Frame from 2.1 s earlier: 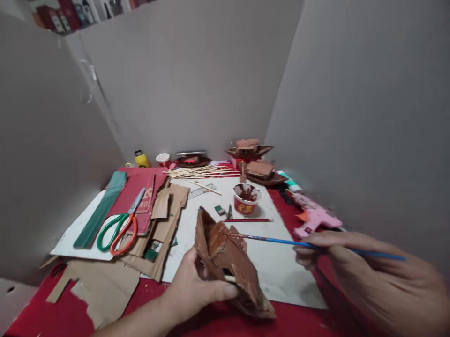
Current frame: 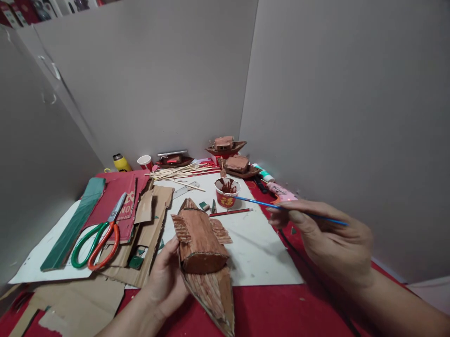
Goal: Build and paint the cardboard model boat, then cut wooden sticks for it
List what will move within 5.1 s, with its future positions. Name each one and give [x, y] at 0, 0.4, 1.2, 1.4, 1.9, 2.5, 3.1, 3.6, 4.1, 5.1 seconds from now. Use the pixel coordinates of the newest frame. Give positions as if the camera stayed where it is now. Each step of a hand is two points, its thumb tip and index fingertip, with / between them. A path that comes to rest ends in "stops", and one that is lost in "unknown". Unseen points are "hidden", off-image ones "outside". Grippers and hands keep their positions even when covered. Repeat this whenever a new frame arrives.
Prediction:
brown cardboard model boat: [202, 249] [202, 245] [191, 233] [191, 235] [189, 239] [188, 236] [195, 244] [200, 248] stops
thin blue paintbrush: [280, 207] [271, 217] [294, 225] [289, 203] [241, 173] [249, 174] [269, 232] [256, 268] [266, 296] [273, 309]
left hand: [181, 236]/[200, 238] [185, 233]/[204, 236] [170, 223]/[189, 222] [173, 225]/[190, 226] [174, 227]/[190, 225] [174, 226]/[191, 225] [180, 231]/[196, 226] [184, 235]/[201, 229] stops
right hand: [287, 213]/[282, 205] [275, 224]/[270, 213] [291, 225]/[283, 222] [291, 202]/[283, 198] [231, 175]/[229, 168] [248, 168]/[245, 163] [284, 223]/[271, 225] [268, 264]/[258, 266] [267, 297]/[261, 305] [276, 313]/[264, 320]

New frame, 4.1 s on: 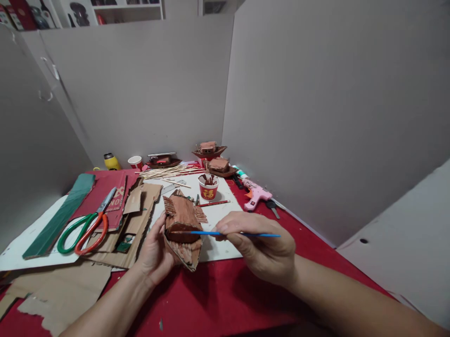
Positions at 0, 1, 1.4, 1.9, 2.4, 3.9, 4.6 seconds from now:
thin blue paintbrush: [224, 234] [227, 240] [223, 238] [224, 237] [232, 225] [220, 242] [233, 236]
right hand: [226, 238]/[219, 236] [231, 246]/[219, 242] [228, 245]/[220, 241] [232, 241]/[224, 239] [236, 226]/[233, 223] [228, 245]/[218, 243] [240, 240]/[233, 234]

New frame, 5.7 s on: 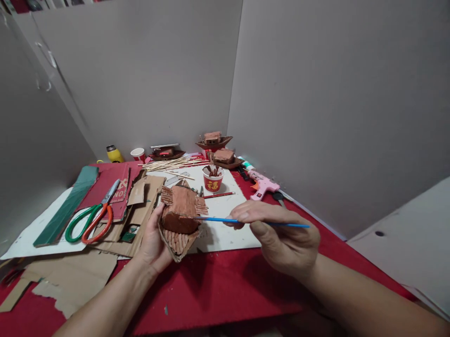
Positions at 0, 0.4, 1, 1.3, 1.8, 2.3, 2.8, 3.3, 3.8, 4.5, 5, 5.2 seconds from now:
thin blue paintbrush: [243, 221] [242, 221] [235, 223] [235, 223] [231, 229] [223, 239] [237, 234] [243, 228] [245, 224] [249, 221] [248, 220] [245, 223]
left hand: [167, 205]/[183, 200] [168, 205]/[186, 202] [169, 205]/[184, 202] [174, 206]/[187, 202] [176, 207]/[188, 200] [174, 206]/[185, 204] [171, 204]/[187, 204] [167, 204]/[183, 200] stops
right hand: [245, 224]/[241, 220] [246, 222]/[240, 219] [240, 224]/[234, 221] [237, 226]/[234, 224] [234, 236]/[226, 233] [233, 248]/[220, 243] [242, 235]/[234, 233] [244, 230]/[238, 230] [249, 225]/[243, 223] [252, 223]/[244, 220] stops

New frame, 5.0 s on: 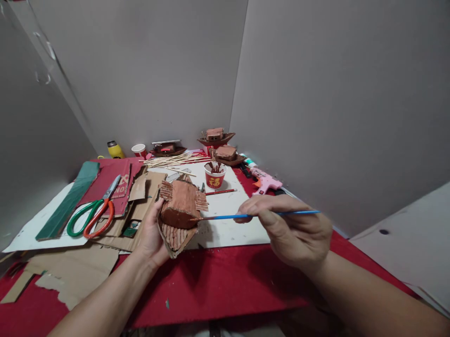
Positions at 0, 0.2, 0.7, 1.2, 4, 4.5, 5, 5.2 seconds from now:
thin blue paintbrush: [252, 216] [248, 220] [261, 210] [260, 201] [278, 214] [274, 206] [277, 207] [280, 199]
left hand: [166, 200]/[183, 198] [167, 199]/[182, 198] [164, 200]/[180, 200] [158, 200]/[173, 197] [156, 204]/[175, 201] unknown
right hand: [255, 215]/[248, 213] [255, 219]/[246, 216] [271, 207]/[263, 207] [267, 199]/[262, 196] [292, 208]/[280, 208] [286, 200]/[275, 201] [289, 199]/[274, 201] [291, 195]/[278, 193]

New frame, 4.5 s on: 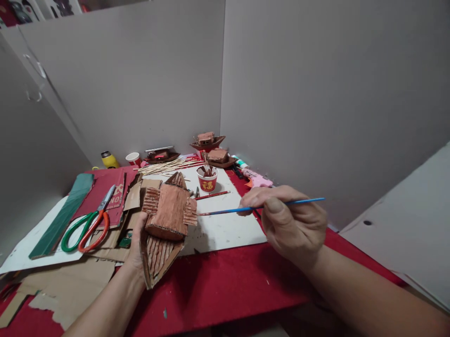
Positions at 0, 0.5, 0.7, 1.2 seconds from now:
brown cardboard model boat: [168, 221] [169, 222] [170, 219] [173, 213]
thin blue paintbrush: [256, 208] [259, 208] [261, 201] [248, 184]
right hand: [266, 201]/[255, 204] [269, 200]/[255, 203] [270, 197]/[258, 195] [247, 185]/[237, 178]

